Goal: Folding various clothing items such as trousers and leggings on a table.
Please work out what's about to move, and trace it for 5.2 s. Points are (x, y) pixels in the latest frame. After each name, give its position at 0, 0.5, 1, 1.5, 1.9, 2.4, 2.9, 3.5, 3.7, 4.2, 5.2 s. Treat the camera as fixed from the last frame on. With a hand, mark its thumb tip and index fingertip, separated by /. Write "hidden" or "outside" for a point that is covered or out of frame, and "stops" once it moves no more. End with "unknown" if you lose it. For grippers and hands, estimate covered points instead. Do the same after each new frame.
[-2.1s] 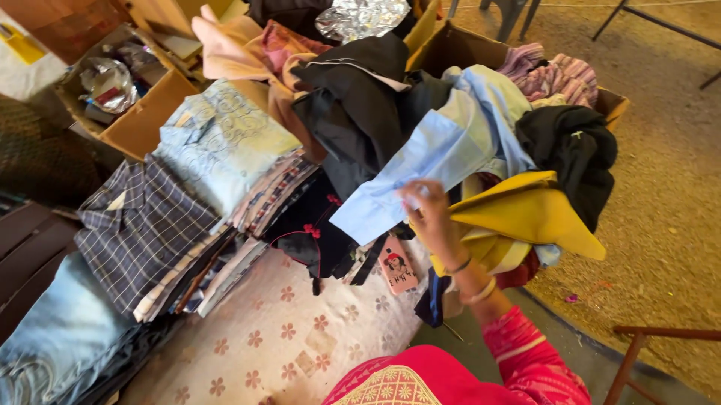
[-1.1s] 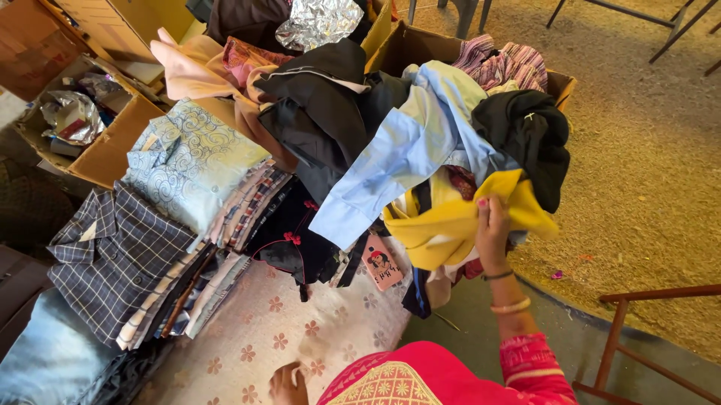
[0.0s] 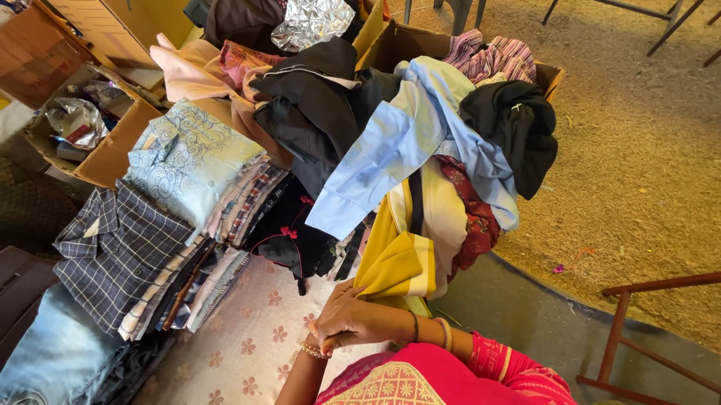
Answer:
mustard yellow garment: (394, 259) (359, 257) (389, 112) (409, 136) stops
cream trousers: (443, 219) (443, 219) (443, 219) (452, 207) (428, 218) (326, 276) (235, 341) (271, 357) (304, 353) (303, 360) (290, 387)
dark red floral garment: (477, 219) (477, 219) (477, 219) (477, 219) (477, 219) (475, 201) (485, 208) (519, 199) stops
left hand: (353, 314)/(355, 290) (307, 269)/(327, 259) (321, 75)/(338, 58) (439, 241)/(425, 224) (416, 242)/(424, 235) (252, 373)/(267, 345) (181, 376)/(180, 336) (333, 381)/(331, 359) (325, 390)/(323, 384) (264, 381)/(223, 378) (290, 399)/(279, 369)
right hand: (325, 354)/(328, 348) (431, 224)/(446, 194) (435, 232)/(461, 196) (451, 220)/(452, 220) (455, 212)/(457, 204) (485, 131)/(487, 112) (495, 111)/(512, 91) (379, 261)/(374, 262) (355, 295)/(351, 283) (341, 340)/(333, 338) (319, 404)/(309, 403)

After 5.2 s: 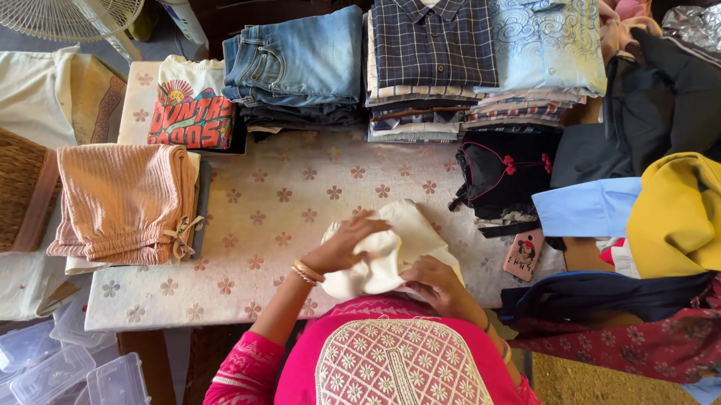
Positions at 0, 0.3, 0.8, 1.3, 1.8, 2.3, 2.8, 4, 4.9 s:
cream trousers: (389, 250) (388, 259) (356, 204) (380, 222) (372, 246) (368, 242) (365, 240) (351, 242) (347, 241)
left hand: (367, 254)/(387, 230) (359, 235)/(364, 229) (271, 139)/(265, 137) (271, 255)/(273, 250) (255, 258)/(236, 258) (245, 235)/(235, 230) (244, 268)/(222, 276) (284, 252)/(271, 231) (282, 252)/(269, 233)
right hand: (405, 284)/(404, 276) (421, 264)/(421, 258) (456, 208)/(456, 199) (496, 251)/(498, 241) (489, 268)/(482, 262) (464, 253)/(463, 249) (475, 266)/(500, 247) (470, 226)/(470, 223) (495, 218)/(503, 221)

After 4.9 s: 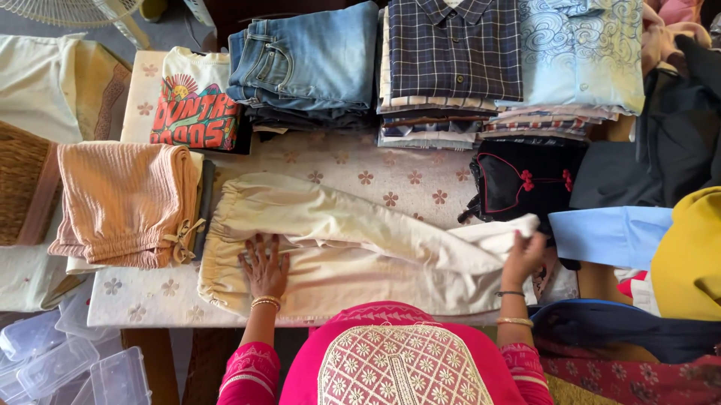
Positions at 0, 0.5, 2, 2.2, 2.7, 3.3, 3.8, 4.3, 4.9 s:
cream trousers: (355, 247) (367, 243) (368, 242) (367, 242) (369, 257) (370, 264) (364, 266) (367, 272) (360, 275)
left hand: (287, 255)/(274, 234) (277, 234)/(271, 230) (240, 183)/(235, 173) (230, 202)/(232, 190) (240, 278)/(241, 269) (239, 289)/(237, 294) (242, 288)/(233, 288) (202, 289)/(207, 285) (223, 270)/(213, 271)
right hand: (515, 231)/(523, 234) (517, 247)/(533, 249) (561, 218)/(563, 212) (558, 239)/(554, 233) (556, 289)/(556, 287) (537, 307)/(528, 298) (508, 310)/(520, 317) (516, 311)/(544, 319) (519, 278)/(542, 270)

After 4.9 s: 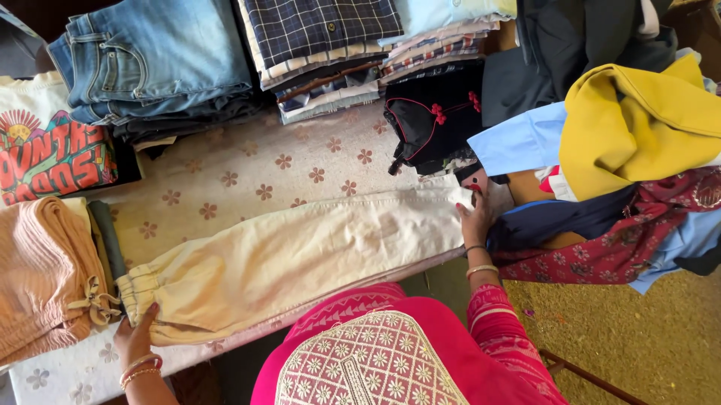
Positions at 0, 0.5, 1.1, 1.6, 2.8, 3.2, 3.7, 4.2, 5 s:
cream trousers: (304, 256) (299, 257) (302, 253) (302, 249) (316, 248) (313, 229) (307, 227) (300, 230) (309, 231)
left hand: (154, 304)/(146, 308) (147, 313)/(120, 319) (154, 316)/(132, 331) (146, 333)/(140, 321) (173, 264)/(163, 259) (230, 241)/(203, 226) (259, 290)/(240, 267) (286, 284)/(286, 271) (315, 260)/(308, 233)
right hand: (457, 204)/(475, 190) (448, 185)/(452, 176) (447, 184)/(457, 166) (452, 182)/(465, 168) (463, 203)/(465, 197) (467, 192)/(475, 183) (479, 190)/(484, 178) (356, 268)/(344, 243) (345, 231)/(344, 216)

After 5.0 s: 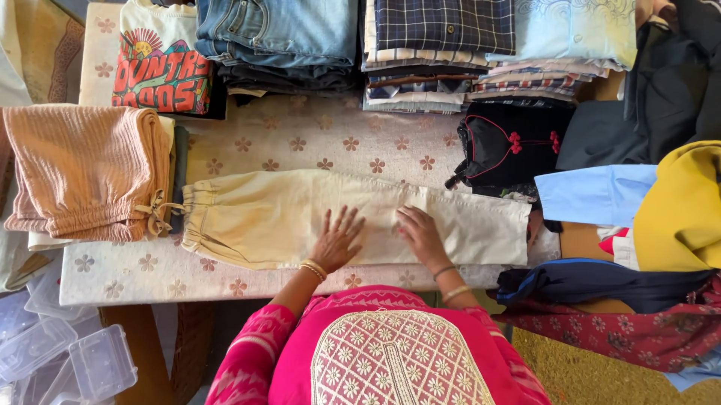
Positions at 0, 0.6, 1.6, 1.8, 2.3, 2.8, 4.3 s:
cream trousers: (355, 219) (355, 219) (355, 219) (355, 219) (353, 225) (356, 223) (292, 222)
left hand: (361, 247)/(363, 220) (331, 256)/(324, 224) (348, 232)/(344, 206) (353, 236)/(351, 209) (348, 237)/(345, 210) (346, 237)/(341, 215) (220, 212)/(213, 211)
right hand: (398, 229)/(400, 215) (404, 246)/(410, 218) (442, 252)/(456, 226) (463, 249)/(472, 231) (508, 224)/(534, 212) (498, 220)/(511, 210) (375, 214)/(372, 196)

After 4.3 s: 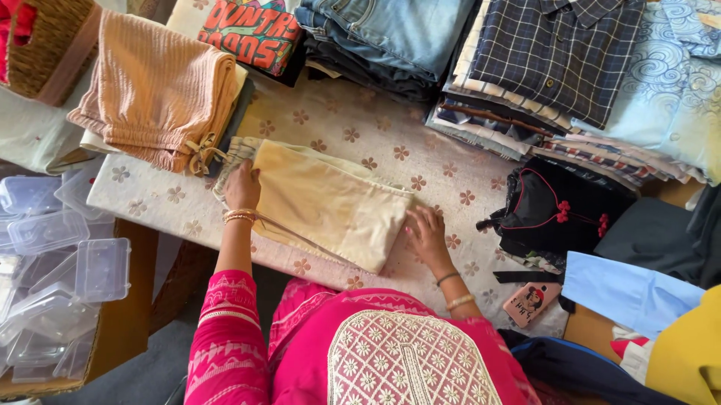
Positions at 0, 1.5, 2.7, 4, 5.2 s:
cream trousers: (321, 205) (324, 206) (405, 213) (405, 213) (381, 203)
left hand: (259, 171)/(252, 168) (299, 193)/(287, 168) (375, 207)/(370, 177) (387, 199)/(382, 167) (370, 227)/(381, 223)
right hand: (404, 228)/(408, 210) (386, 224)/(396, 216) (438, 247)/(463, 225) (451, 220)/(477, 200) (401, 227)/(413, 204)

